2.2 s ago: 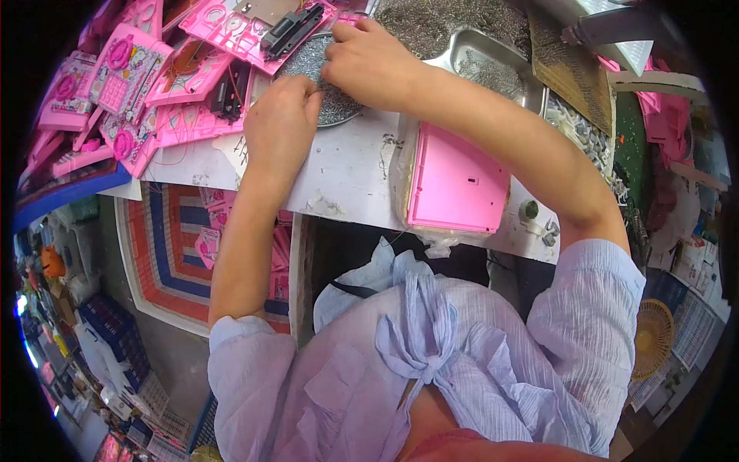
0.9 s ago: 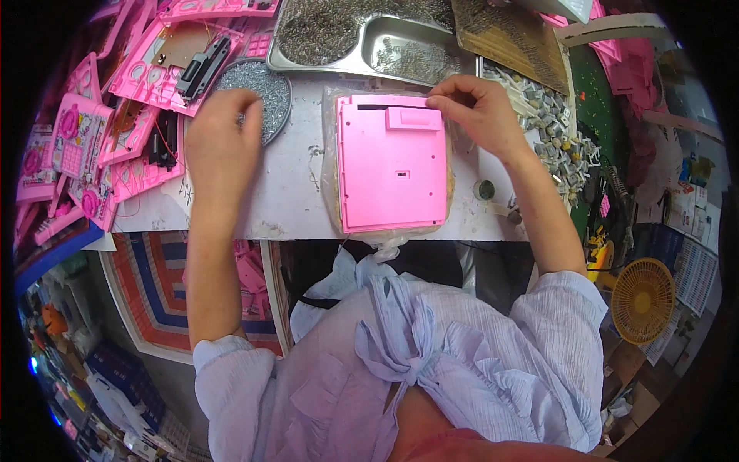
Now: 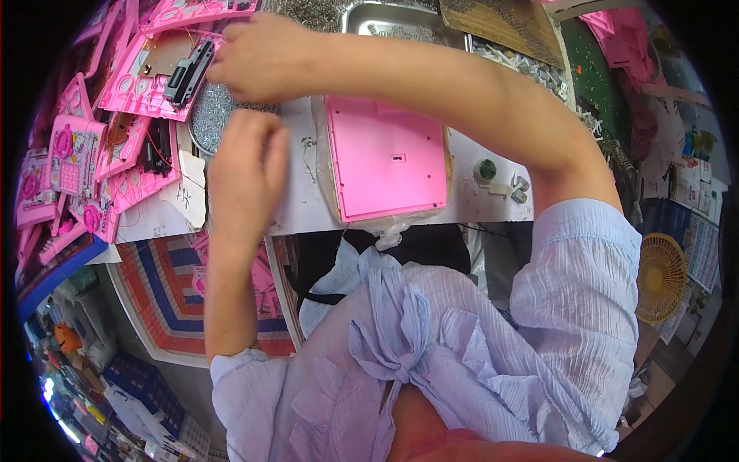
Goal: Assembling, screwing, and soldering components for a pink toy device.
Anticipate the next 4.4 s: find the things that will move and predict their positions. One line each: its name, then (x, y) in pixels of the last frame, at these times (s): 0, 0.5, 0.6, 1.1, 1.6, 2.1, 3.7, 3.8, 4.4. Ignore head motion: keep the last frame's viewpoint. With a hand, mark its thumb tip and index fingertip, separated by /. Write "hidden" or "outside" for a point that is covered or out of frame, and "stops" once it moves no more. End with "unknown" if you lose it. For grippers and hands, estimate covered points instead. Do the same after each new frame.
grey electric screwdriver: hidden hidden hidden hidden hidden hidden (626, 181) (627, 181) (597, 234)
left hand: (283, 130)/(276, 128) (372, 192)/(366, 185) (341, 200)/(335, 195) (418, 181)/(419, 173) (412, 184)/(419, 173) (224, 121)/(215, 117) (402, 202)/(401, 196) (402, 202)/(401, 196) (380, 174)/(381, 168)
right hand: (236, 82)/(237, 76) (230, 104)/(236, 99) (229, 107)/(231, 105) (241, 73)/(233, 73) (244, 88)/(242, 88) (436, 145)/(431, 132) (533, 222)/(529, 157) (532, 223)/(528, 156) (527, 237)/(527, 194)

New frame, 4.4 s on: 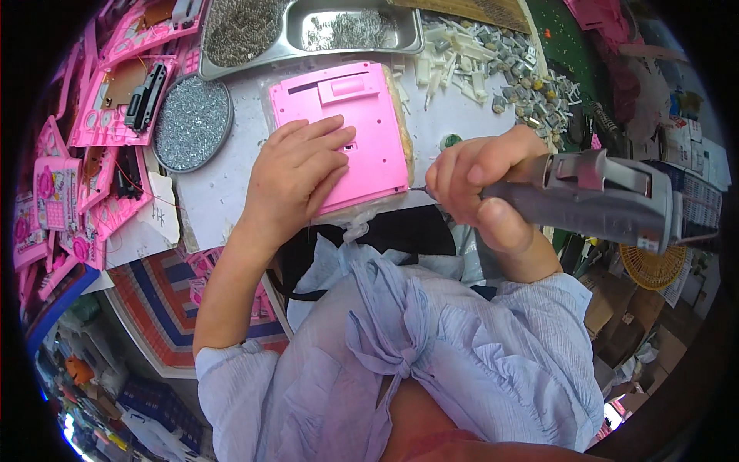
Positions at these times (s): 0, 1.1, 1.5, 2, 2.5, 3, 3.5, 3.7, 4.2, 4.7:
grey electric screwdriver: (572, 199) (518, 103) outside outside (307, 55) outside outside (338, 9) (193, 115) (314, 140)
left hand: (339, 164)/(338, 158) (347, 169)/(340, 165) (348, 172)/(343, 168) (351, 170)/(347, 165) (316, 169)/(304, 155) (212, 127)/(206, 128) (212, 120)/(204, 135) (216, 123)/(209, 132) (286, 173)/(269, 170) (256, 183)/(241, 198)
right hand: (482, 210)/(479, 162) (391, 116)/(430, 113) (409, 8)/(425, 14) outside (300, 119)/(289, 79) (260, 27)/(250, 24) (246, 61)/(274, 51) (244, 85)/(261, 69) (188, 155)/(195, 115) (242, 207)/(262, 167)

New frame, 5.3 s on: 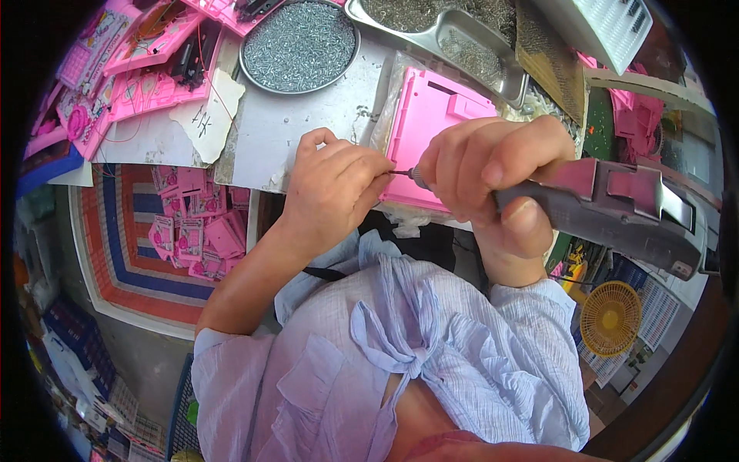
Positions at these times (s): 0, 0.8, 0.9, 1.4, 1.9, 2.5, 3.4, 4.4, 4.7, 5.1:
closed pink toy case: (434, 141) (434, 141) (434, 141) (434, 141) (434, 141) (234, 207) hidden hidden hidden hidden
grey electric screwdriver: (577, 210) (556, 244) (629, 232) (630, 197) (607, 228) (615, 200) (652, 86) (652, 86) (652, 86) hidden
open pink toy shell with circuit board: (237, 9) (237, 9) (237, 9) (237, 9) (237, 9) (237, 9) outside (440, 142) (436, 149) (445, 146)
left hand: (384, 182)/(381, 172) (380, 184)/(406, 165) (387, 178)/(420, 160) (436, 173)/(461, 155) (443, 174)/(463, 157) (208, 230)/(200, 225) unknown
right hand: (508, 224)/(494, 164) (464, 240)/(464, 207) (588, 230)/(573, 184) (572, 152)/(572, 132) (544, 202)/(544, 189) (643, 214)/(641, 194) (614, 177)/(651, 159) (473, 120)/(469, 137) (466, 136)/(479, 150) (484, 114)/(484, 107)

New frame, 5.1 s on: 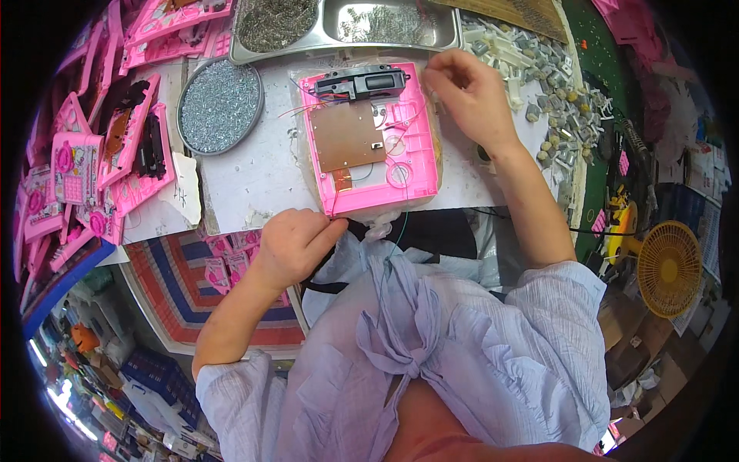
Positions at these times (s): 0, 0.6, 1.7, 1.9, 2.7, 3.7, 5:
left hand: (328, 239)/(342, 221) (330, 224)/(337, 211) (379, 207)/(384, 190) (381, 209)/(389, 190) (387, 235)/(393, 221) (339, 219)/(334, 206) (335, 222)/(330, 208)
right hand: (424, 76)/(425, 68) (426, 155)/(418, 158) (431, 203)/(416, 193) (438, 205)/(422, 187) (413, 217)/(395, 182) (416, 152)/(405, 135) unknown

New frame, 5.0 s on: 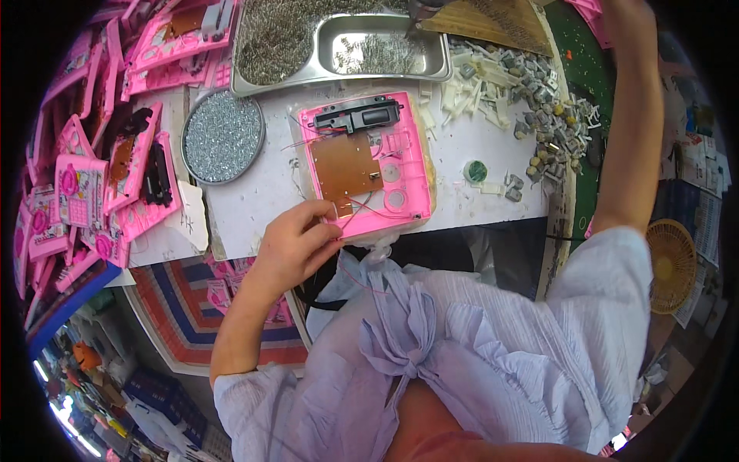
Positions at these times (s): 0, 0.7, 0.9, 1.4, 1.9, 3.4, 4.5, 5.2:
white plastic lever: hidden hidden hidden (490, 136) (506, 160) hidden (409, 223) (449, 219)
left hand: (338, 245)/(333, 232) (337, 244)/(335, 230) (335, 245)/(333, 227) (381, 39)/(369, 32) (376, 44)/(364, 34) (326, 13)/(324, 32) (352, 224)/(360, 221) (402, 176)/(395, 180)

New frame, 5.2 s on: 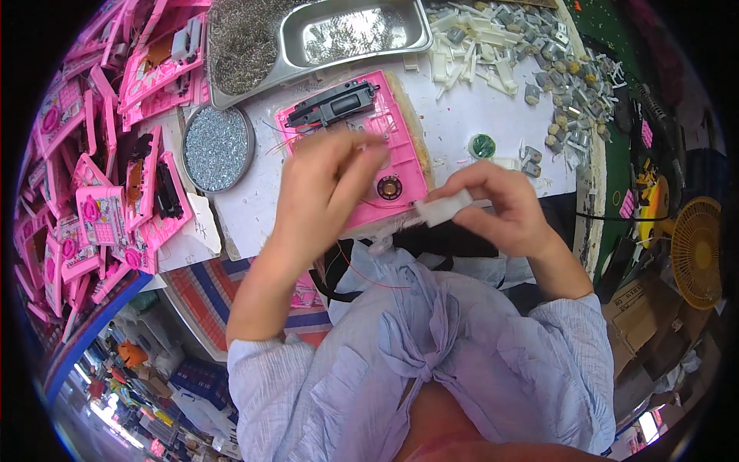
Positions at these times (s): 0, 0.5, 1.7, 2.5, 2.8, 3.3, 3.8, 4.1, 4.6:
white plastic lever: (442, 208) (424, 154) (384, 157) (392, 157) stops
small grey plastic button piece: hidden hidden hidden hidden (523, 90) (468, 152) (526, 86) (530, 96) (531, 115)
left hand: (386, 164)/(383, 168) (355, 150)/(348, 148) (350, 155)/(342, 156) (345, 162)/(340, 160) (387, 155)/(380, 146) (463, 171)/(448, 161) outside outside outside
right hand: (450, 220)/(440, 192) (441, 163)/(438, 141) (417, 164)/(408, 149) (494, 104)/(495, 91) (520, 103)/(528, 84) (486, 164)/(481, 131) (540, 90)/(532, 100) (542, 91)/(544, 101) (541, 108)/(544, 116)

